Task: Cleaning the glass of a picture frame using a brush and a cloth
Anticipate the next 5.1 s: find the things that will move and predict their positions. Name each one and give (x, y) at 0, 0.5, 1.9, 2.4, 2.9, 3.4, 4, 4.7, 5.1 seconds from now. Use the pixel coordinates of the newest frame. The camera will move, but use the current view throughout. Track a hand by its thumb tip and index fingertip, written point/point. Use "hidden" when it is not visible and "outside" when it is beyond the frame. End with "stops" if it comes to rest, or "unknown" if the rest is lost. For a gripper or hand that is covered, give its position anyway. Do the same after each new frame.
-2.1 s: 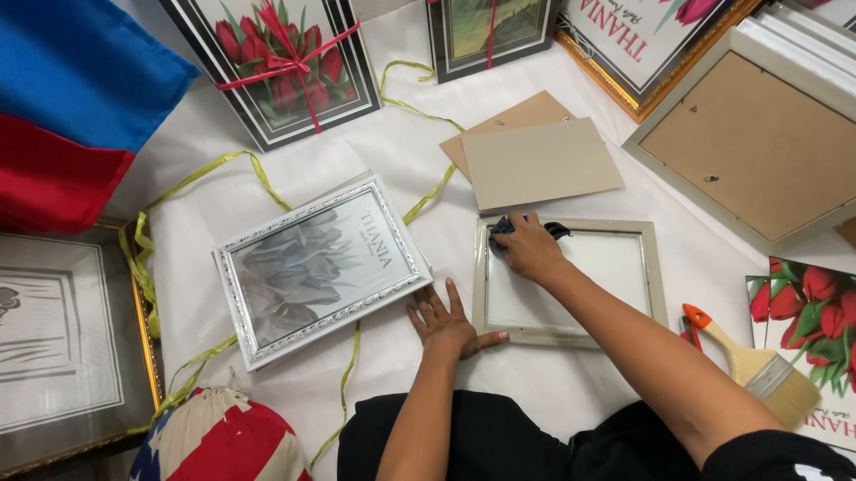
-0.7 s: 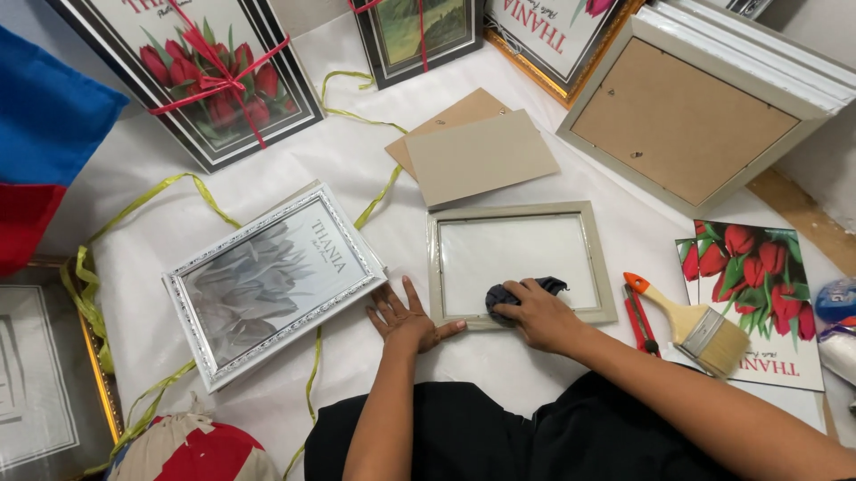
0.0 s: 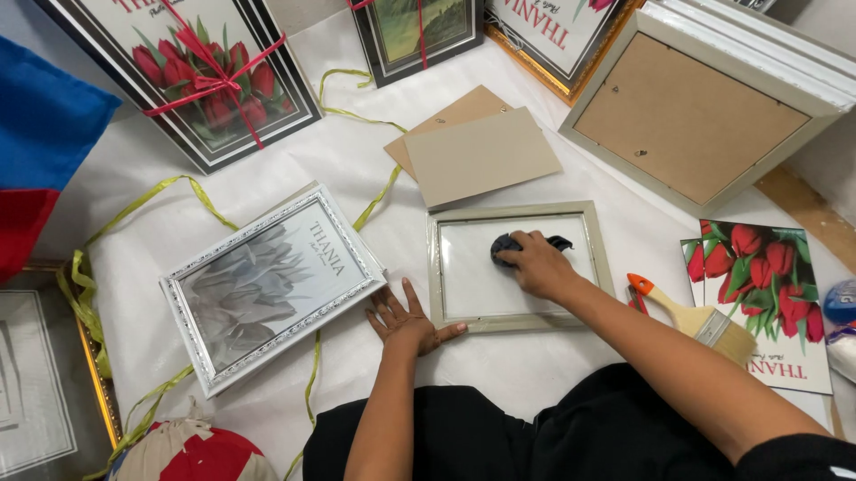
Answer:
dark cloth: (518, 249) (540, 277) (543, 239) (552, 246) (506, 246) (545, 244) (567, 222) (515, 232) (506, 240)
right hand: (520, 267)/(502, 256) (544, 297)/(522, 283) (541, 255)/(539, 240) (553, 258)/(552, 238) (497, 260)/(490, 243) (537, 262)/(543, 245) (561, 236)/(569, 224) (511, 248)/(514, 228) (504, 255)/(508, 245)

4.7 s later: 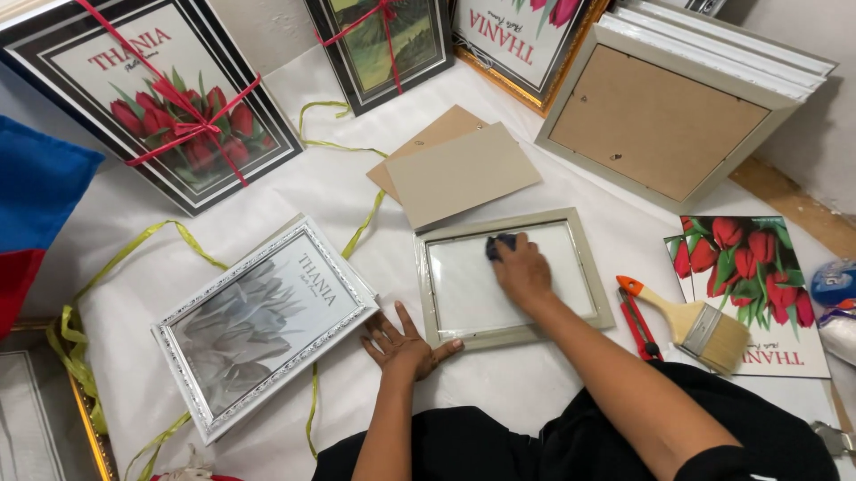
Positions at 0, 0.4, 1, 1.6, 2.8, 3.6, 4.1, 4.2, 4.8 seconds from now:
dark cloth: (502, 247) (494, 255) (553, 274) (460, 304) (558, 260) (555, 239) (433, 258) (440, 256) (494, 242)
right hand: (499, 264)/(500, 244) (494, 271)/(497, 260) (566, 284)/(549, 282) (462, 318)/(453, 319) (559, 277)/(559, 260) (554, 255)/(556, 242) (433, 273)/(432, 260) (443, 273)/(444, 257) (485, 256)/(488, 245)

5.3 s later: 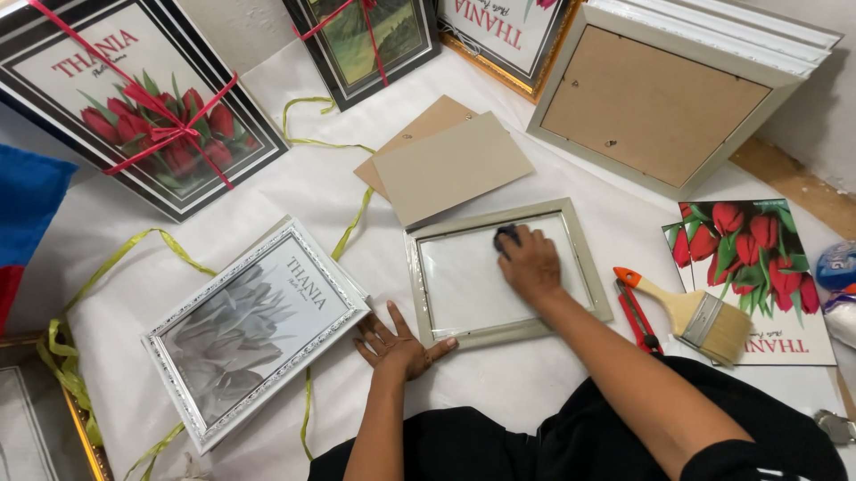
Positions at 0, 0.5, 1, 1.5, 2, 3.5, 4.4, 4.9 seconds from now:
dark cloth: (507, 238) (455, 254) (537, 256) (668, 259) (694, 265) stops
paintbrush with orange-tipped handle: (687, 314) (687, 314) (687, 314) (687, 314) (680, 314) (563, 370) (500, 279) (463, 310)
right hand: (506, 254)/(504, 239) (455, 274)/(449, 259) (542, 270)/(532, 261) (674, 264)/(660, 256) (656, 295)/(660, 285) (524, 378)/(493, 346) (502, 270)/(504, 256) (478, 307)/(473, 293)

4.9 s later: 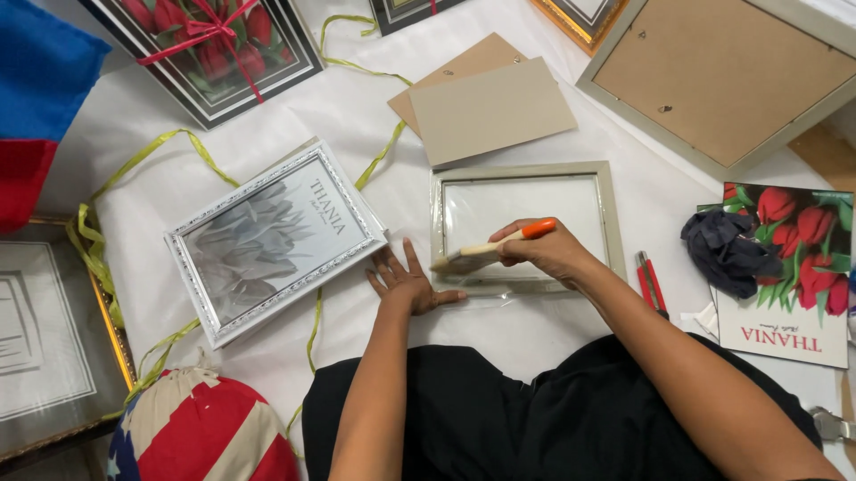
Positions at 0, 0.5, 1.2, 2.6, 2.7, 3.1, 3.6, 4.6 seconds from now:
paintbrush with orange-tipped handle: (484, 253) (623, 212) (622, 174) (472, 183) (479, 207) (616, 196) (616, 220) (520, 221)
right hand: (499, 253)/(496, 239) (628, 198)/(633, 210) (621, 153)/(632, 175) (471, 176)/(478, 182) (485, 205)/(486, 202) (621, 204)/(622, 192) (618, 204)/(625, 217) (524, 234)/(523, 228)

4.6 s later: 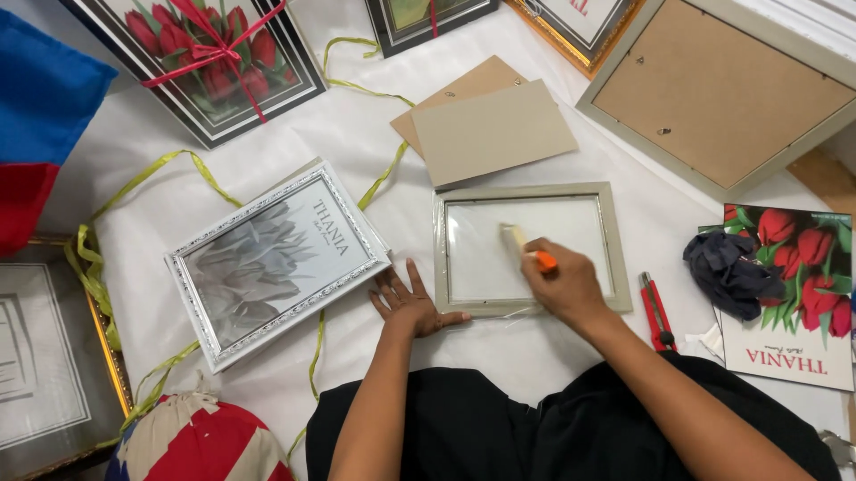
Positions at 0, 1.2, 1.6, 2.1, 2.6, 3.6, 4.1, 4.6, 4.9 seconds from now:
dark cloth: (729, 271) (729, 271) (723, 257) (697, 293) (723, 249) (547, 250) (522, 239) (518, 262) (512, 268)
paintbrush with orange-tipped handle: (524, 247) (673, 190) (660, 207) stops
left hand: (469, 313)/(408, 259) (470, 313)/(409, 260) (469, 315)/(408, 265) (466, 312)/(405, 263) (464, 304)/(405, 261) (530, 256)/(524, 238) (490, 231)/(507, 235) (495, 230)/(525, 251) (515, 263)/(508, 259)
right hand: (528, 260)/(527, 253) (666, 236)/(658, 209) (694, 290)/(747, 229) (689, 265)/(714, 227) (770, 252)/(755, 229) (570, 240)/(552, 216) (531, 256)/(534, 229) (528, 266)/(522, 242) (507, 295)/(520, 278)

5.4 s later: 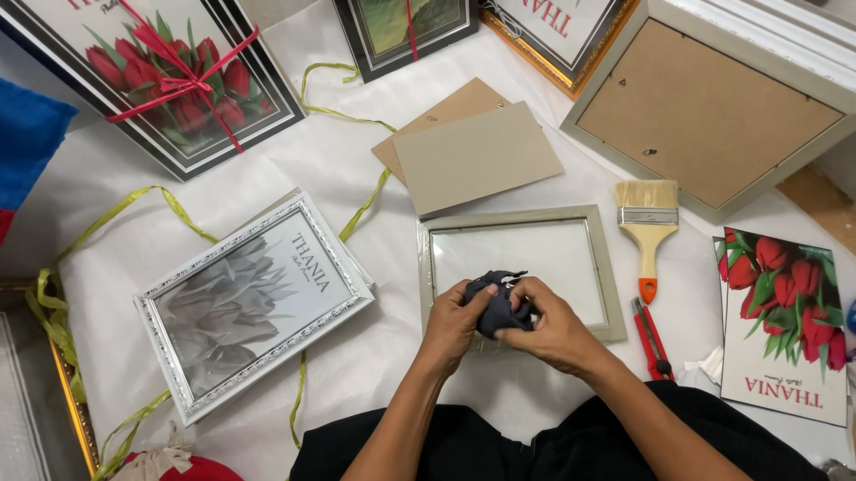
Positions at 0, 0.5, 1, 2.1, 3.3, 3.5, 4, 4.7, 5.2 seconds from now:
dark cloth: (500, 305) (540, 270) (551, 261) (511, 259) (516, 281) (508, 273) (511, 269) (451, 289) (461, 307)
left hand: (496, 288)/(496, 293) (435, 307)/(408, 291) (442, 332)/(373, 306) (450, 342)/(374, 307) (450, 343)/(376, 308) (447, 344)/(370, 316) (441, 336)/(371, 310) stops
right hand: (495, 339)/(513, 313) (534, 283)/(548, 255) (542, 295)/(550, 268) (494, 290)/(469, 264) (521, 331)/(527, 302) (503, 321)/(506, 278) (524, 292)/(535, 257) (464, 312)/(448, 292) (466, 335)/(454, 325)

